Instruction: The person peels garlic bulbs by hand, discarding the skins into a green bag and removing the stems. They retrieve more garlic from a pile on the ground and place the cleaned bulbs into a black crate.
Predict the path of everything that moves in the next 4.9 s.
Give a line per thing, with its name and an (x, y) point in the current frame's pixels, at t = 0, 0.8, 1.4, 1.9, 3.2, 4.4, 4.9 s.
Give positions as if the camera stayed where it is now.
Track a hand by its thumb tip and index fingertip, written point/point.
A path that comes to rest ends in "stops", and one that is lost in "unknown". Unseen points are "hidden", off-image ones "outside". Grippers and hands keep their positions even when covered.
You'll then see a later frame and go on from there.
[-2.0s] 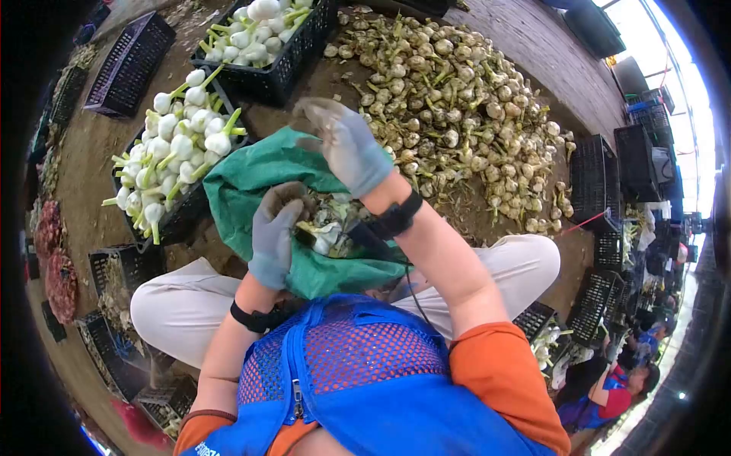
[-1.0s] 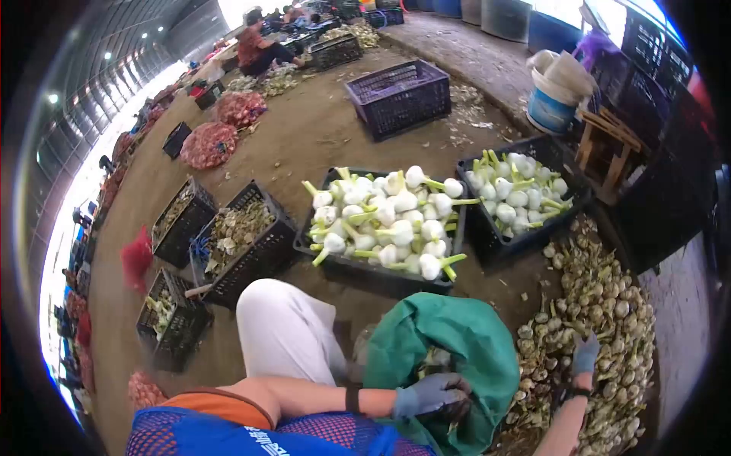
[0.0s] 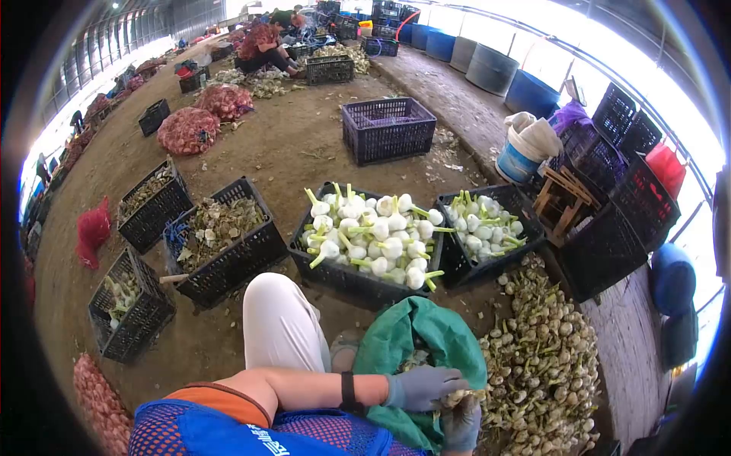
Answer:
garlic bulb with stem: (459, 398) (451, 390) (442, 385) (449, 392) (440, 383) (440, 377) (443, 382)
left hand: (438, 404)/(468, 382) (449, 384)/(456, 390) (441, 367)/(454, 385) (436, 405)/(440, 380) (439, 378)/(436, 378) (433, 377)/(435, 374) (432, 380)/(435, 376)
right hand: (460, 400)/(457, 388) (459, 399)/(469, 388) (456, 396)/(461, 387) (467, 399)/(468, 392) (452, 385)/(454, 378) (453, 392)/(456, 385) (464, 394)/(466, 384)

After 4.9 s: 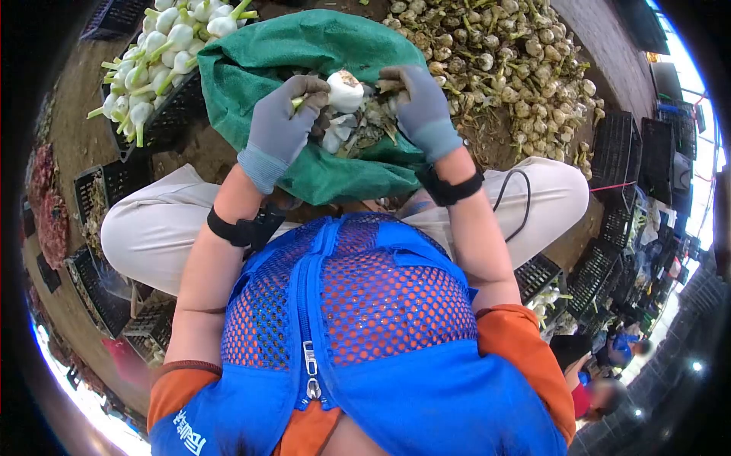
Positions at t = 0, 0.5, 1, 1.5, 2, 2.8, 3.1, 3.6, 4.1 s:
garlic bulb with stem: (344, 91) (341, 90) (329, 71) (346, 84) (356, 71) hidden hidden hidden hidden
garlic bulb with stem: hidden hidden hidden hidden hidden outside outside (350, 69) (352, 101)
left hand: (323, 100)/(326, 93) (322, 103)/(327, 87) (300, 88)/(306, 75) (305, 95)/(325, 80) (313, 81)/(310, 54) (344, 63)/(346, 70) (354, 52)/(347, 46) (357, 98)/(338, 43) (338, 98)/(352, 83)
right hand: (395, 86)/(386, 71) (391, 90)/(387, 78) (391, 98)/(380, 91) (378, 81)/(379, 73) (388, 63)/(362, 62) outside outside (382, 45)/(363, 44) (380, 100)/(372, 82)

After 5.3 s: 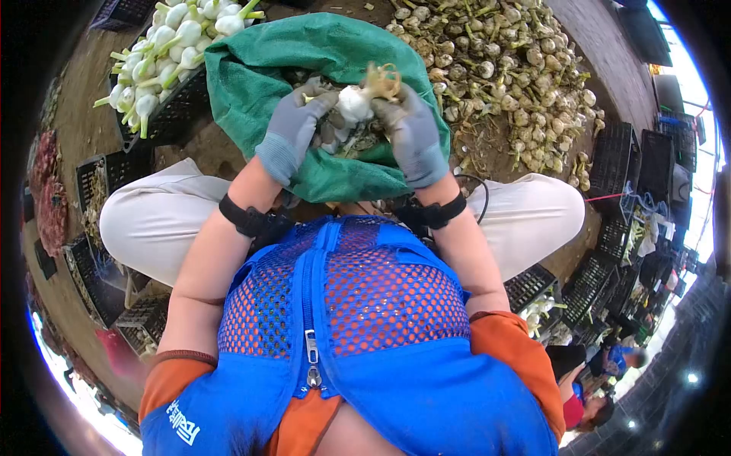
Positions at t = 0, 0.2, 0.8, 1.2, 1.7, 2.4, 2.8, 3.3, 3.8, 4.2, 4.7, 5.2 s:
garlic bulb with stem: (354, 104) (349, 100) (325, 68) (361, 73) hidden hidden hidden hidden hidden hidden hidden hidden
garlic bulb with stem: hidden hidden hidden hidden hidden hidden hidden (406, 83) (373, 111) (369, 106) (365, 109) (343, 99)
left hand: (336, 96)/(339, 97) (328, 91)/(335, 88) (298, 86)/(313, 76) (303, 72)/(308, 68) (333, 68)/(341, 83) (350, 83)/(358, 86) (360, 99)/(367, 99) (389, 113)/(375, 67) (374, 128)/(371, 87) (354, 86)/(384, 98) (367, 106)/(364, 95) (332, 92)/(331, 93)
right hand: (381, 101)/(377, 78) (416, 92)/(414, 71) (383, 96)/(381, 79) (335, 50)/(348, 32) (449, 20)/(446, 17) (454, 71)/(453, 63) (437, 81)/(443, 73) (451, 68)/(437, 64) (395, 109)/(388, 93) (399, 104)/(396, 85) (392, 104)/(385, 93) (389, 97)/(397, 80)

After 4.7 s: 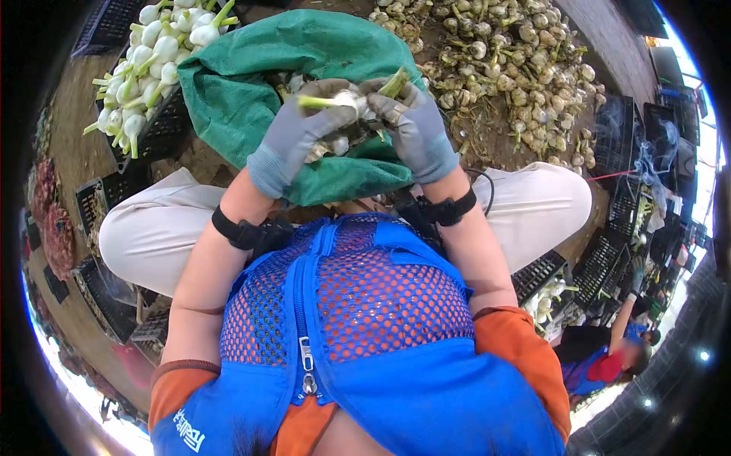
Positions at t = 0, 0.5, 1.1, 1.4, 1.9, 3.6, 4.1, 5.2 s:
garlic bulb with stem: (346, 105) (322, 97) (322, 96) (326, 104) (316, 86) hidden hidden hidden
garlic bulb with stem: hidden hidden hidden hidden hidden hidden (428, 62) (333, 100)
left hand: (346, 103)/(345, 91) (308, 92)/(309, 92) (312, 101)/(308, 93) (313, 107)/(310, 98) (289, 101)/(293, 80) (379, 108)/(380, 103) (393, 101)/(376, 64) (300, 73)/(356, 85)
right hand: (373, 97)/(366, 86) (371, 89)/(378, 70) (347, 99)/(347, 92) (361, 94)/(362, 81) (380, 103)/(375, 93) (525, 109)/(524, 101) (456, 52)/(454, 50) (367, 108)/(356, 91)

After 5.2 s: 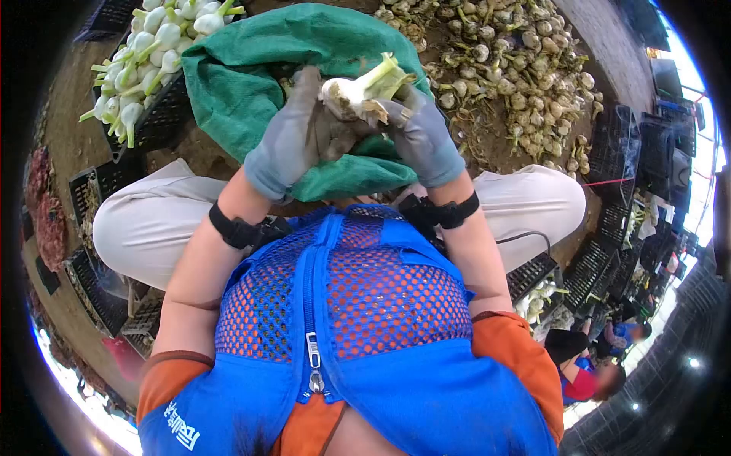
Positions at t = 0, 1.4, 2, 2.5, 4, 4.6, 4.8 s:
garlic bulb with stem: (344, 97) (338, 105) (344, 108) (309, 61) hidden hidden hidden
garlic bulb with stem: hidden hidden hidden hidden hidden (362, 10) (327, 55)
left hand: (314, 67)/(367, 83) (329, 100)/(322, 96) (330, 105)/(328, 99) (266, 77)/(290, 64) (347, 89)/(355, 85) (364, 64)/(308, 13) (353, 87)/(320, 22)
right hand: (377, 107)/(366, 89) (358, 97)/(361, 90) (367, 98)/(371, 94) (378, 105)/(374, 93) (440, 4)/(446, 6) outside (386, 37)/(367, 22)

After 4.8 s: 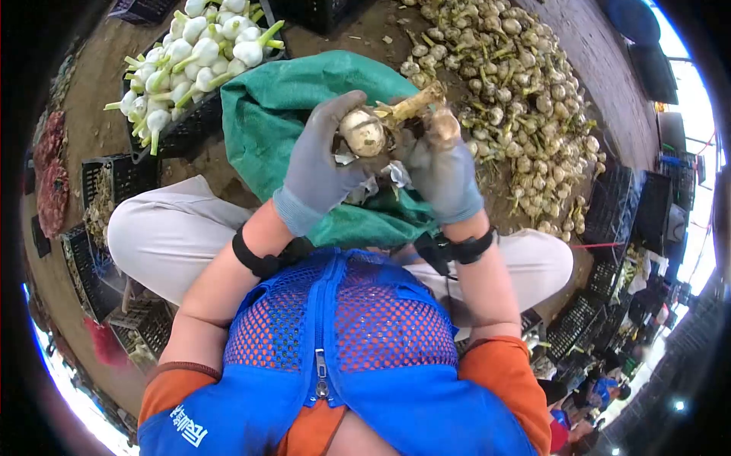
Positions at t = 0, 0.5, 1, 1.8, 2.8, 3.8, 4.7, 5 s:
garlic bulb with stem: (363, 131) (369, 171) (358, 165) (375, 161) (366, 151) (342, 146) hidden hidden
left hand: (382, 164)/(361, 97) (367, 190)/(375, 142) (342, 152)/(372, 147) (352, 150)/(355, 150) (341, 177)/(356, 157) (314, 141)/(335, 131) (335, 126)/(339, 108) (355, 134)/(360, 123)
right hand: (418, 124)/(403, 104) (396, 159)/(383, 143) (393, 166)/(399, 143) (426, 156)/(430, 136) (403, 139)/(409, 135) (418, 152)/(410, 147) (395, 17)/(389, 3) (463, 79)/(456, 70)

